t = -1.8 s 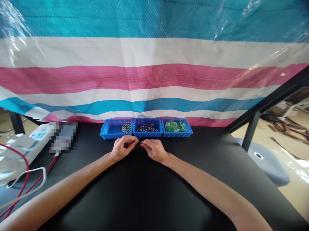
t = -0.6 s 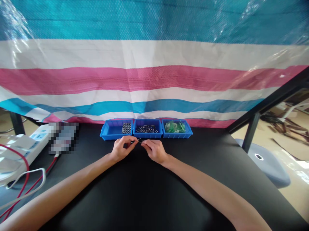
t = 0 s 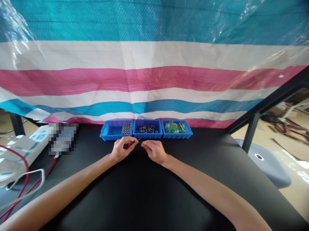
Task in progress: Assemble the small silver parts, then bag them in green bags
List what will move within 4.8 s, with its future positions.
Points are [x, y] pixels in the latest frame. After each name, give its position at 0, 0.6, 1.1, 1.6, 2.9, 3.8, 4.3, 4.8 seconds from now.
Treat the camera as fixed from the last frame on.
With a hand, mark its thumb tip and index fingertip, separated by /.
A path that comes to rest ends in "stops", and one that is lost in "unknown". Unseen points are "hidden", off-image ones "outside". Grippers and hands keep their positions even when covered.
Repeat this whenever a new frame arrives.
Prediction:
right hand: [142, 145]/[141, 147] [142, 145]/[141, 147] [142, 145]/[141, 147] [142, 145]/[141, 147] [150, 135]/[148, 132] [143, 145]/[142, 145] stops

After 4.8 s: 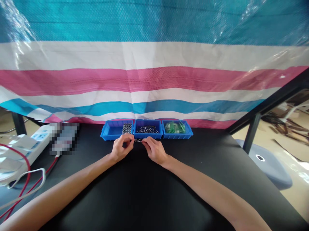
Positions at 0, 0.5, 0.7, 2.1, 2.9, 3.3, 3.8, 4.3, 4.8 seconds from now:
left hand: [133, 142]/[132, 139] [133, 143]/[132, 140] [133, 143]/[133, 141] [137, 142]/[138, 142] [138, 143]/[140, 141] [137, 143]/[138, 142] [132, 140]/[137, 138] [134, 141]/[140, 137] [136, 142]/[137, 142]

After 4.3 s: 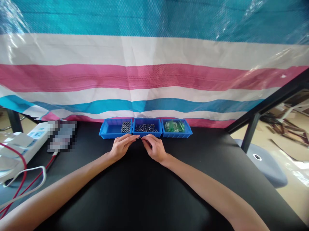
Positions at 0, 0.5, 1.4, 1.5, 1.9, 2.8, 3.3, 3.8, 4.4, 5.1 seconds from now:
left hand: [133, 140]/[139, 136] [135, 141]/[136, 141] [135, 141]/[138, 139] [135, 142]/[138, 139] [132, 140]/[136, 138] [130, 140]/[131, 136] [132, 141]/[134, 138] [131, 140]/[133, 139] [134, 141]/[133, 138] [136, 139]/[138, 136]
right hand: [144, 141]/[141, 140] [144, 142]/[141, 140] [144, 142]/[142, 143] [144, 142]/[142, 143] [144, 141]/[142, 142] [146, 138]/[145, 141] [153, 132]/[151, 135] [151, 134]/[149, 133] [148, 137]/[145, 137] [147, 137]/[144, 138]

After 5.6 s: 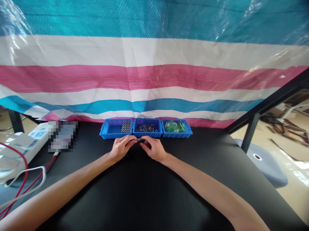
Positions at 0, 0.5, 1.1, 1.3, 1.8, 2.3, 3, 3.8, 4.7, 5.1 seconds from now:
small silver cylindrical part: [139, 140] [138, 142] [136, 140] [139, 140] [139, 144] [139, 143] [121, 120] hidden hidden hidden
left hand: [135, 141]/[136, 139] [136, 143]/[137, 140] [135, 142]/[137, 138] [134, 142]/[139, 138] [136, 144]/[137, 141] [137, 144]/[138, 140] [122, 121]/[122, 119] [120, 121]/[121, 119] [137, 142]/[139, 140] [134, 140]/[139, 138]
right hand: [141, 143]/[140, 140] [141, 144]/[139, 141] [142, 143]/[140, 143] [143, 142]/[140, 140] [138, 149]/[137, 144] [140, 145]/[138, 141] [140, 145]/[138, 145] [140, 145]/[138, 147] [144, 140]/[143, 140] [142, 142]/[143, 143]

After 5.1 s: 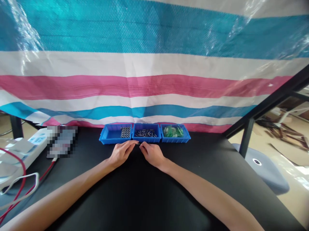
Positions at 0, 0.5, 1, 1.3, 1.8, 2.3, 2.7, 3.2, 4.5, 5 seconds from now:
left hand: [133, 145]/[138, 143] [131, 146]/[136, 143] [134, 147]/[137, 140] [136, 149]/[138, 143] [131, 143]/[132, 139] [134, 146]/[136, 144] [134, 149]/[137, 147] [134, 147]/[138, 143] [133, 146]/[135, 145] [133, 146]/[137, 142]

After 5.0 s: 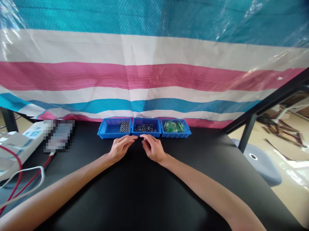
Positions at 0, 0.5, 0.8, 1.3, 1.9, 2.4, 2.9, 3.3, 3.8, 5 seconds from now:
right hand: [144, 142]/[139, 137] [140, 145]/[139, 146] [142, 143]/[140, 143] [139, 146]/[138, 146] [140, 143]/[140, 146] [138, 147]/[136, 143] [141, 144]/[138, 144] stops

